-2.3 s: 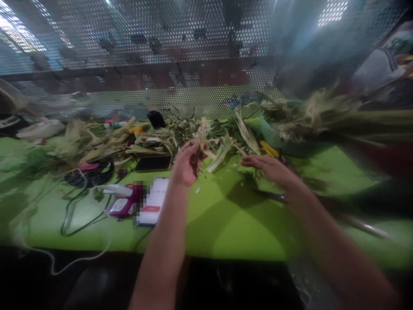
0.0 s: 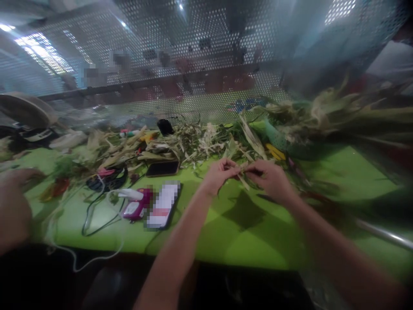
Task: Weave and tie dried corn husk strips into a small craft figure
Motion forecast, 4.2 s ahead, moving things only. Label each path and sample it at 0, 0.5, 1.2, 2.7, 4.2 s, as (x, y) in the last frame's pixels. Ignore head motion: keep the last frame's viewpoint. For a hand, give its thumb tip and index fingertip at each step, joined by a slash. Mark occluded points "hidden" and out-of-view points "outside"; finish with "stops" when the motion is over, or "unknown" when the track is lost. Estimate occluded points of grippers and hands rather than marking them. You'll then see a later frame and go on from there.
small corn husk figure: (241, 176) (242, 176) (240, 172) (248, 176) (250, 168)
left hand: (242, 170)/(235, 168) (243, 178)/(241, 176) (239, 169)/(235, 169) (246, 180)/(246, 179) (247, 173)/(252, 166)
right hand: (248, 173)/(244, 174) (247, 175)/(244, 179) (247, 175)/(244, 176) (252, 170)/(249, 173) (253, 166)/(252, 166)

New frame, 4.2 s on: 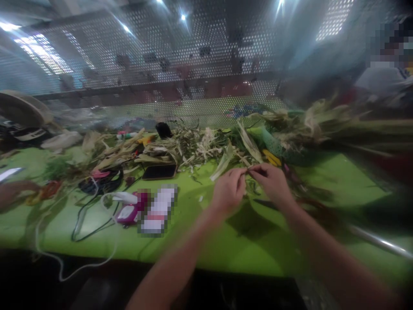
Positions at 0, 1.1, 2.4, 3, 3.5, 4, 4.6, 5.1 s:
small corn husk figure: (247, 173) (247, 181) (246, 183) (244, 184) stops
left hand: (244, 178)/(249, 172) (246, 181)/(247, 177) (245, 180)/(243, 176) (239, 181)/(240, 179) (242, 186)/(242, 185) (242, 179)/(238, 177) stops
right hand: (250, 172)/(249, 172) (248, 179)/(250, 181) (247, 181)/(249, 182) (246, 182)/(248, 184) (243, 178)/(245, 180) (245, 179)/(246, 179) (244, 182)/(242, 179) (245, 182)/(244, 181)

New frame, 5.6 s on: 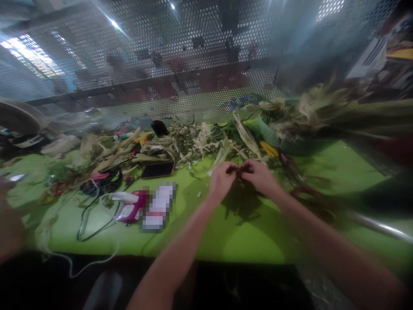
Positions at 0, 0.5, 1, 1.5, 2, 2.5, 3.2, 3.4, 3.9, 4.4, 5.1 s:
left hand: (234, 172)/(238, 169) (234, 171)/(238, 168) (237, 172)/(239, 169) (238, 170)/(236, 167) (239, 171)/(236, 168) (235, 169)/(234, 166) (233, 170)/(235, 167) (233, 171)/(236, 168) (234, 169)/(236, 167) (231, 163)/(229, 166) (231, 162)/(228, 165)
right hand: (239, 175)/(241, 171) (240, 174)/(240, 170) (243, 168)/(244, 166) (240, 173)/(238, 169) (243, 170)/(242, 168) (243, 170)/(245, 172) (240, 172)/(237, 155) (240, 171)/(235, 163) (242, 169)/(241, 172) (245, 168)/(247, 171) (244, 169)/(245, 171)

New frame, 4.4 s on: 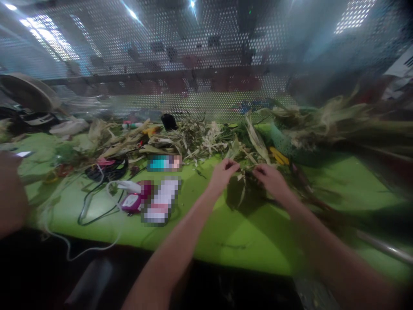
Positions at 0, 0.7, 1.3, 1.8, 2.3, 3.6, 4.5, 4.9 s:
left hand: (240, 165)/(237, 168) (241, 164)/(237, 166) (248, 176)/(244, 173) (249, 178)/(246, 176) (248, 174)/(245, 172) (246, 176)/(241, 171) (245, 175)/(245, 174) (247, 175)/(247, 171)
right hand: (254, 171)/(255, 175) (252, 172)/(253, 175) (252, 171)/(252, 173) (255, 178)/(246, 167) (252, 174)/(249, 173) stops

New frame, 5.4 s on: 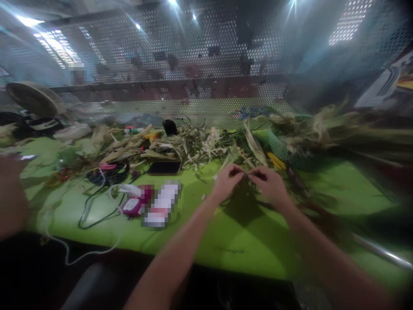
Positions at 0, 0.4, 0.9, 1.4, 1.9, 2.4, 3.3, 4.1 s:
left hand: (243, 175)/(243, 174) (239, 172)/(239, 174) (234, 170)/(233, 171) (242, 172)/(239, 172) (250, 181)/(246, 178) (250, 181)/(245, 176) (243, 183)/(244, 183) (244, 170)/(241, 172)

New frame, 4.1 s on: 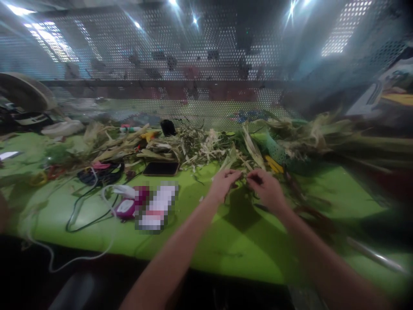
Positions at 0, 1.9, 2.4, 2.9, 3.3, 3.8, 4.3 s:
small corn husk figure: (243, 177) (237, 169) stops
yellow-handled scissors: hidden hidden (299, 203) (272, 183) (269, 180) (271, 181) (265, 180)
left hand: (244, 173)/(240, 174) (235, 167)/(233, 168) (232, 165)/(231, 166) unknown

